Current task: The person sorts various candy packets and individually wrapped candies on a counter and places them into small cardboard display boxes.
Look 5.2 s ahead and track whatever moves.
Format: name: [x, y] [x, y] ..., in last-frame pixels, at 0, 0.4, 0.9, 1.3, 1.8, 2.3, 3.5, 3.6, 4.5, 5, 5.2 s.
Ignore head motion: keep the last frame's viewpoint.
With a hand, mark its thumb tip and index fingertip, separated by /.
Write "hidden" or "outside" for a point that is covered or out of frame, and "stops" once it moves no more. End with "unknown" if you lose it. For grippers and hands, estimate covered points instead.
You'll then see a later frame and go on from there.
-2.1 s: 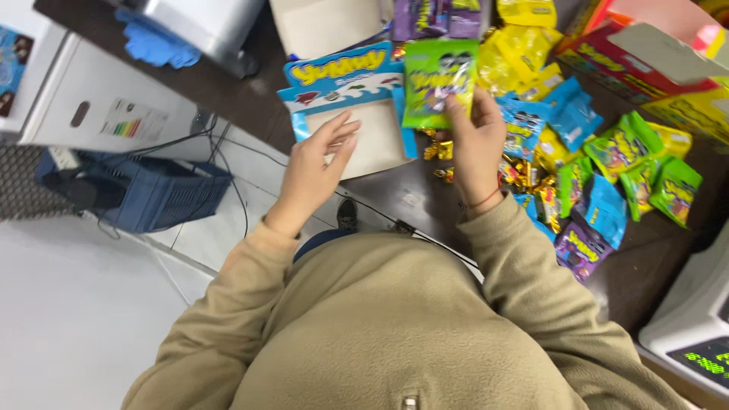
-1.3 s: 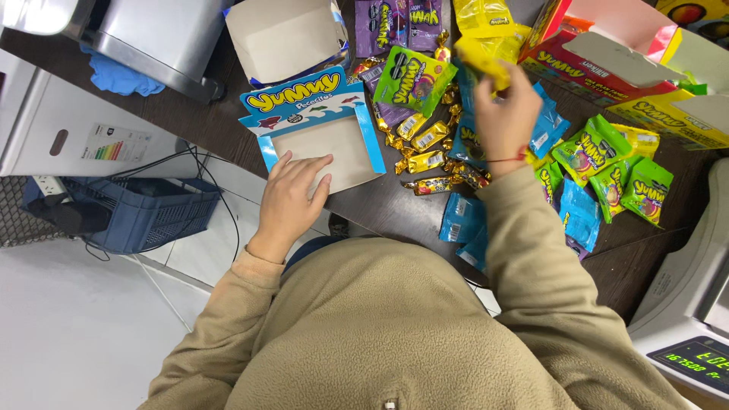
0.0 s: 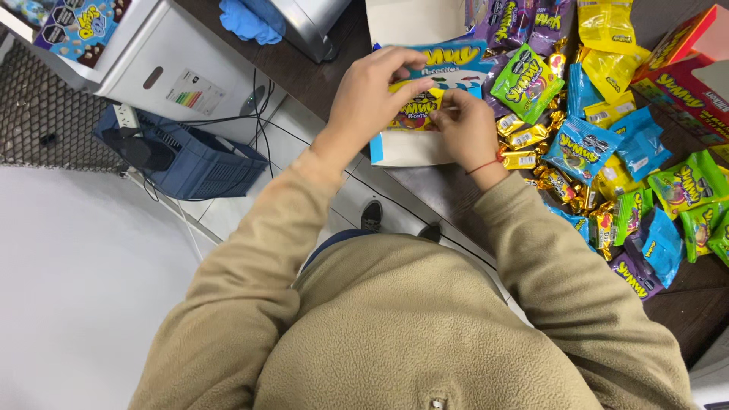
light blue Yummy display box: [431, 112] [430, 104] [430, 104] [430, 104] [430, 104] [430, 104] [426, 98] [425, 97] [433, 111] [434, 105] [424, 107]
yellow Yummy candy packet: [417, 106] [408, 101] [407, 94] stops
yellow Yummy candy packet: [613, 71] [613, 71] [613, 71] [600, 65] [630, 101] [538, 116] [442, 95] [442, 94] [434, 109] stops
yellow Yummy candy packet: [606, 23] [606, 23] [606, 23] [606, 23] [606, 23] [606, 23] [606, 23] [606, 23] [612, 11] [580, 78] [484, 90]
left hand: [431, 84]/[430, 68] [440, 168]/[440, 156] [449, 145]/[450, 149] [721, 392]/[648, 376] [567, 335]/[511, 352] [405, 192]/[412, 163] [401, 182]/[411, 160] [401, 180]/[411, 161] [409, 175]/[412, 172] [394, 169]/[399, 167] [380, 164]/[388, 154]
right hand: [431, 114]/[435, 104] [428, 114]/[432, 90] [472, 126]/[485, 95] [609, 96]/[610, 75] [663, 94]/[648, 89] [533, 141]/[537, 127] [465, 69]/[462, 80] [459, 67]/[463, 77] [621, 23]/[621, 19] [615, 52]/[605, 51] [503, 67]/[502, 71]

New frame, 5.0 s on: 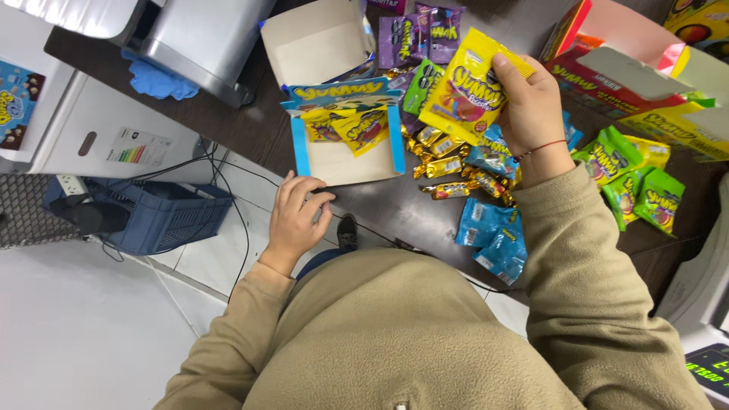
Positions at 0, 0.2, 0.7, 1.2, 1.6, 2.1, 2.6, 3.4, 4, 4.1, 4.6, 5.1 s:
light blue Yummy display box: [346, 134] [337, 138] [333, 135] [346, 127] [359, 127] [352, 130] [346, 127] stops
yellow Yummy candy packet: [474, 87] [389, 112] [331, 132] [330, 135] [330, 135] [330, 135] [330, 135] hidden hidden hidden hidden hidden
yellow Yummy candy packet: [535, 165] [535, 165] [535, 165] [530, 158] [527, 153] [591, 172] [511, 160] [342, 133] [355, 148] [360, 140] stops
left hand: [326, 200]/[331, 196] [313, 197]/[317, 186] [306, 199]/[320, 189] [321, 203]/[331, 188] [357, 203]/[368, 188] [365, 195]/[374, 179] [341, 198]/[347, 179] [331, 200]/[340, 184] [332, 199]/[341, 184] [333, 199]/[341, 184] [334, 199]/[342, 183] [343, 200]/[346, 184]
right hand: [496, 60]/[489, 58] [399, 90]/[401, 93] [338, 124]/[340, 116] [492, 168]/[496, 157] [530, 173]/[539, 158] [587, 194]/[611, 172] [554, 161]/[521, 147] [360, 133]/[376, 125] [357, 130]/[359, 132] [369, 121]/[372, 125] [494, 131]/[493, 108] [525, 136]/[538, 136]

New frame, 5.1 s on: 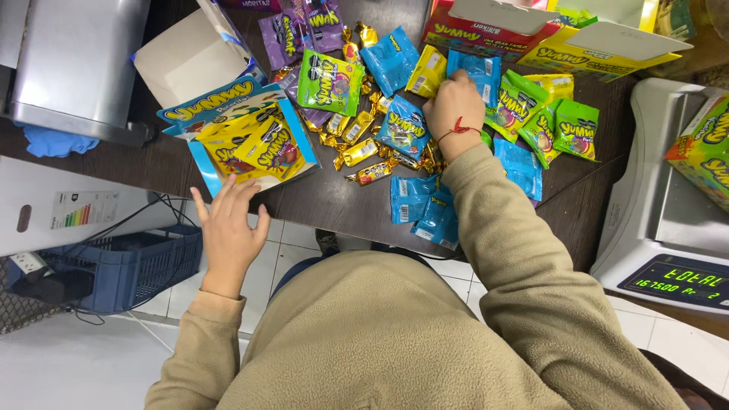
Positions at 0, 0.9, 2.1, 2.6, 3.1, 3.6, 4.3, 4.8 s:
yellow Yummy candy packet: [428, 72] [329, 112] hidden hidden hidden hidden hidden hidden
yellow Yummy candy packet: [554, 87] [554, 87] [554, 87] [554, 87] [549, 81] [505, 136] [469, 123] [252, 143]
green Yummy candy packet: [575, 129] [575, 129] [575, 129] [566, 115] [570, 118] stops
left hand: [261, 207]/[260, 191] [253, 209]/[254, 190] [262, 206]/[245, 200] [275, 196]/[262, 188] [323, 196]/[316, 185] [328, 194]/[324, 184] [286, 210]/[269, 191] [252, 219]/[241, 195]
right hand: [435, 98]/[447, 94] [315, 78]/[324, 87] [330, 104]/[321, 99] [565, 121]/[573, 101] [543, 100]/[554, 82] [535, 162]/[517, 144] [482, 126]/[491, 106] [284, 128]/[261, 97]

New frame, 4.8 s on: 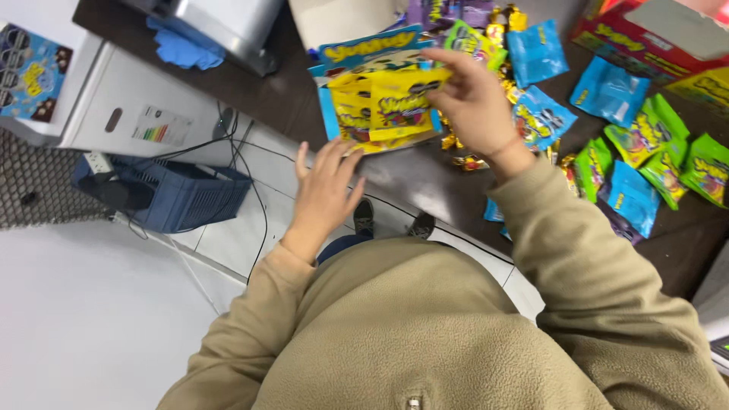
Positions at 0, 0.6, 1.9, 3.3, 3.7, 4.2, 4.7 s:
light blue Yummy display box: [378, 93] [376, 94] [448, 122] [565, 35] outside outside outside
green Yummy candy packet: [474, 46] [474, 46] [474, 46] [474, 46] [474, 46] [474, 46] [458, 76]
yellow Yummy candy packet: [404, 102] [390, 119] outside stops
left hand: [363, 179]/[360, 152] [361, 185]/[366, 155] [358, 127]/[414, 121] [497, 68]/[518, 8] outside outside outside
right hand: [433, 96]/[424, 59] [419, 105]/[406, 74] [531, 105]/[524, 79] [675, 20]/outside outside [477, 57]/[506, 13] [454, 80]/[478, 18]

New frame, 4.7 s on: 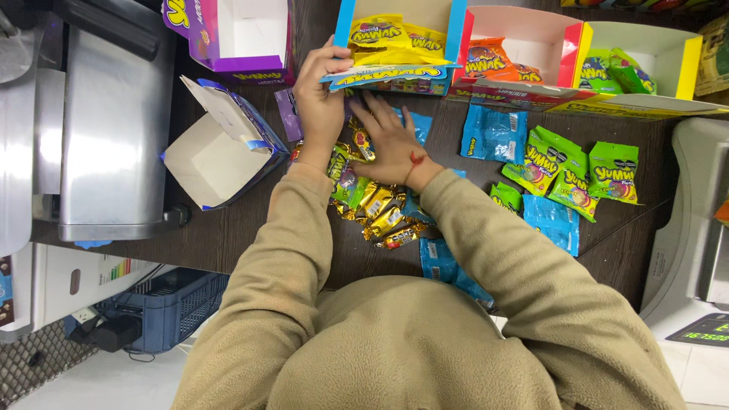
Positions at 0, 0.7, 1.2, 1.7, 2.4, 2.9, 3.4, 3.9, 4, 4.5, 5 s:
light blue Yummy display box: [399, 43] [402, 56] [408, 68] stops
white cardboard box with dark blue trim: [220, 154] [220, 154] [220, 154] [215, 185] [250, 221] stops
green Yummy candy packet: [345, 179] [328, 191] [319, 195] [332, 178] [348, 158] [444, 117] stops
blue candy packet: [412, 128] [396, 146] [390, 147] stops
purple candy packet: hidden hidden hidden [312, 170] [312, 170] [304, 174] [430, 134] [455, 139] stops
gold-wrapped candy: hidden hidden hidden hidden hidden hidden [325, 161] [329, 150] [329, 147] [324, 173] [253, 223]
left hand: [348, 67]/[352, 64] [353, 86]/[359, 89] [300, 181]/[296, 160] [257, 234]/[250, 230] [294, 265]/[299, 254] [274, 274]/[268, 262] [206, 265]/[200, 241] [211, 225]/[211, 223] [210, 223]/[212, 223] [213, 222]/[214, 223] [212, 227]/[175, 205]
right hand: [350, 169]/[350, 107] [333, 191]/[328, 145] [332, 185]/[324, 144] [271, 197]/[251, 159] [367, 177]/[347, 155] [293, 199]/[300, 150] [383, 158]/[405, 122] [334, 162]/[330, 141] [331, 159]/[332, 137] [334, 189]/[330, 162] [258, 235]/[265, 230]

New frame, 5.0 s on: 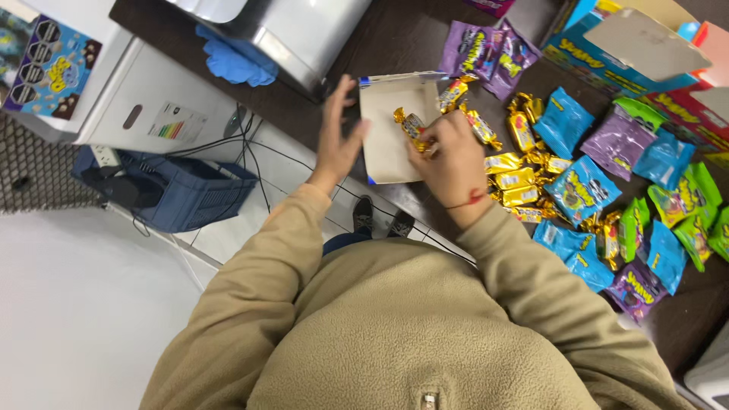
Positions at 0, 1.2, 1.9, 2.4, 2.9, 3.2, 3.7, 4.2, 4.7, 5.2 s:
gold-wrapped candy: [415, 130] [391, 101] [397, 100] stops
gold-wrapped candy: [481, 128] [481, 128] [478, 125] [480, 117] [385, 122] [383, 139] [388, 119] [399, 120] stops
gold-wrapped candy: [458, 134] [458, 134] [458, 134] [458, 134] [458, 134] [458, 134] [462, 132] [466, 129] [462, 140] [501, 111]
left hand: [362, 117]/[342, 77] [374, 126]/[364, 87] [352, 118]/[360, 100] [368, 134]/[353, 89] [370, 131]/[366, 90] stops
right hand: [410, 144]/[428, 140] [410, 118]/[410, 115] [477, 145]/[490, 118] [478, 135]/[489, 109] [401, 126]/[403, 126] [385, 147]/[397, 138] [401, 129]/[409, 122] [451, 142]/[472, 110] [479, 147]/[470, 125] [492, 121]/[500, 101]

